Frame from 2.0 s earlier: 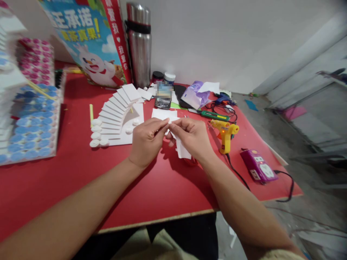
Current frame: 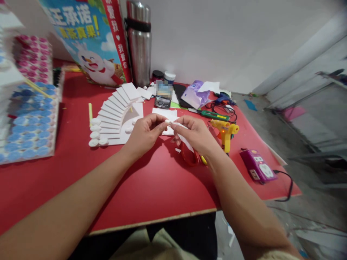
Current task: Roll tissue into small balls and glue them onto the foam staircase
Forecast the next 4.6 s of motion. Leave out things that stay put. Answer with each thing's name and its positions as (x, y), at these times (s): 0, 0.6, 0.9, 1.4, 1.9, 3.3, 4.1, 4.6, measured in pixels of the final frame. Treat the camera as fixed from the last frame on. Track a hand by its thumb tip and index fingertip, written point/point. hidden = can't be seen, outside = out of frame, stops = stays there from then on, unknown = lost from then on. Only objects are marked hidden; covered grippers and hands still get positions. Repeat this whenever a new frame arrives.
left hand: (171, 123)/(169, 123) (169, 125)/(174, 125) (173, 127)/(175, 126) (173, 126)/(177, 130) (171, 123)/(176, 124) (177, 134)/(175, 127) (171, 126)/(176, 125) (172, 125)/(174, 124)
right hand: (169, 124)/(175, 128) (168, 125)/(172, 130) (173, 126)/(176, 131) (171, 126)/(174, 132) (177, 120)/(171, 128) (173, 129)/(173, 136) (180, 113)/(169, 125) (173, 124)/(169, 128)

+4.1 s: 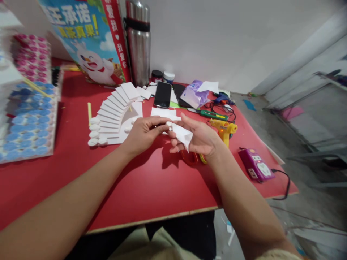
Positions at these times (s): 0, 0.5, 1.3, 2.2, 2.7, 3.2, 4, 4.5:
white tissue piece: (179, 133) (176, 130) (172, 128) (171, 125) (169, 124) (176, 129) (168, 125) (169, 126)
left hand: (170, 126)/(175, 125) (171, 124)/(173, 124) (174, 133)/(169, 129) (173, 127)/(174, 125) (172, 125)/(174, 124) (169, 122)/(172, 122) (173, 128)/(169, 124) (171, 129)/(174, 128)
right hand: (179, 112)/(168, 124) (172, 124)/(168, 127) (171, 130)/(171, 134) (171, 126)/(172, 133) (169, 126)/(171, 133) (175, 118)/(170, 126) (170, 127)/(169, 137) (172, 128)/(174, 139)

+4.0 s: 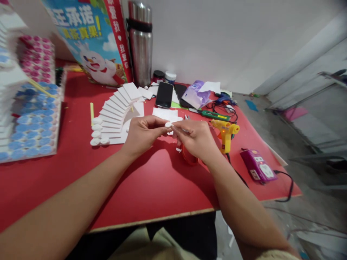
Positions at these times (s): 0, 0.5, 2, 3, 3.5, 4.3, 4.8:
left hand: (174, 128)/(171, 124) (172, 129)/(175, 128) (170, 122)/(172, 122) (174, 124)/(171, 123) stops

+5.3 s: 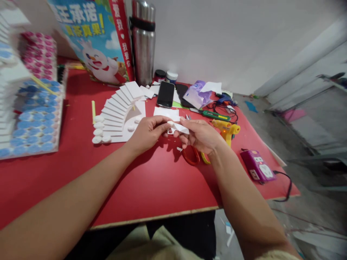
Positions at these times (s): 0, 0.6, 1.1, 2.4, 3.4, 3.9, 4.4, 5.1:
left hand: (174, 124)/(174, 125) (176, 124)/(174, 126) (176, 123)/(173, 123) (178, 129)/(175, 127) (179, 127)/(172, 126) (177, 128)/(172, 126) (174, 131)/(174, 128) (181, 128)/(174, 127)
right hand: (177, 117)/(174, 126) (173, 126)/(171, 128) (174, 125)/(175, 132) (174, 128)/(174, 135) (174, 129)/(175, 129) (179, 127)/(184, 132) (177, 122)/(178, 130) (177, 126)/(177, 131)

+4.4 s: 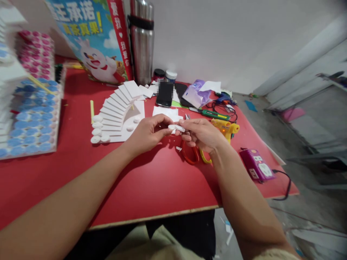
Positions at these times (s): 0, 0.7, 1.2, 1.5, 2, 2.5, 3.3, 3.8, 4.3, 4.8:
white tissue piece: (176, 128) (172, 125) (171, 127) (172, 126) (171, 126) (168, 124) (174, 125) (172, 125) (172, 126) (164, 117)
yellow hot glue gun: (227, 130) (227, 130) (227, 130) (227, 130) (227, 130) (227, 130) (227, 130) (227, 130) (230, 130) (225, 106)
left hand: (174, 130)/(173, 128) (180, 127)/(173, 126) (178, 127)/(176, 126) (175, 125)/(172, 124) (176, 128)/(173, 125) (171, 125)/(172, 124) (175, 128)/(173, 126) (173, 126)/(170, 125) (174, 128)/(171, 125) (167, 119)/(165, 116)
right hand: (176, 122)/(177, 129) (176, 126)/(176, 130) (175, 127)/(177, 132) (175, 129)/(178, 126) (173, 128)/(177, 131) (186, 121)/(184, 120) (179, 120)/(180, 128) (226, 137)/(236, 151) (219, 133)/(221, 138) (208, 116)/(202, 123)

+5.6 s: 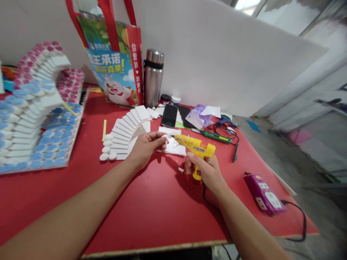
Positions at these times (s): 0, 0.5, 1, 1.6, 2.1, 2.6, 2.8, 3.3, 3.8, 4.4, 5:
white tissue piece: (169, 138) (168, 139) (168, 138) (169, 137) (173, 141) (173, 142) (175, 143) stops
yellow hot glue gun: (196, 149) (194, 149) (196, 149) (200, 147) (224, 154) (218, 154) stops
left hand: (169, 137)/(168, 137) (170, 138)/(168, 137) (170, 138)/(168, 137) (169, 138)/(167, 138) (175, 142)/(173, 141) (175, 143)/(173, 142) (176, 144)/(174, 143) (176, 145)/(175, 145) (177, 146)/(175, 145) (177, 145)/(174, 143) (180, 147)/(174, 145)
right hand: (187, 152)/(189, 169) (186, 152)/(188, 170) (187, 152)/(190, 170) (192, 149)/(192, 165) (215, 153)/(216, 159) (225, 166)/(232, 159) (220, 158)/(215, 146) (180, 147)/(175, 141) (181, 145)/(174, 144) (179, 146)/(172, 144) (179, 146)/(171, 144)

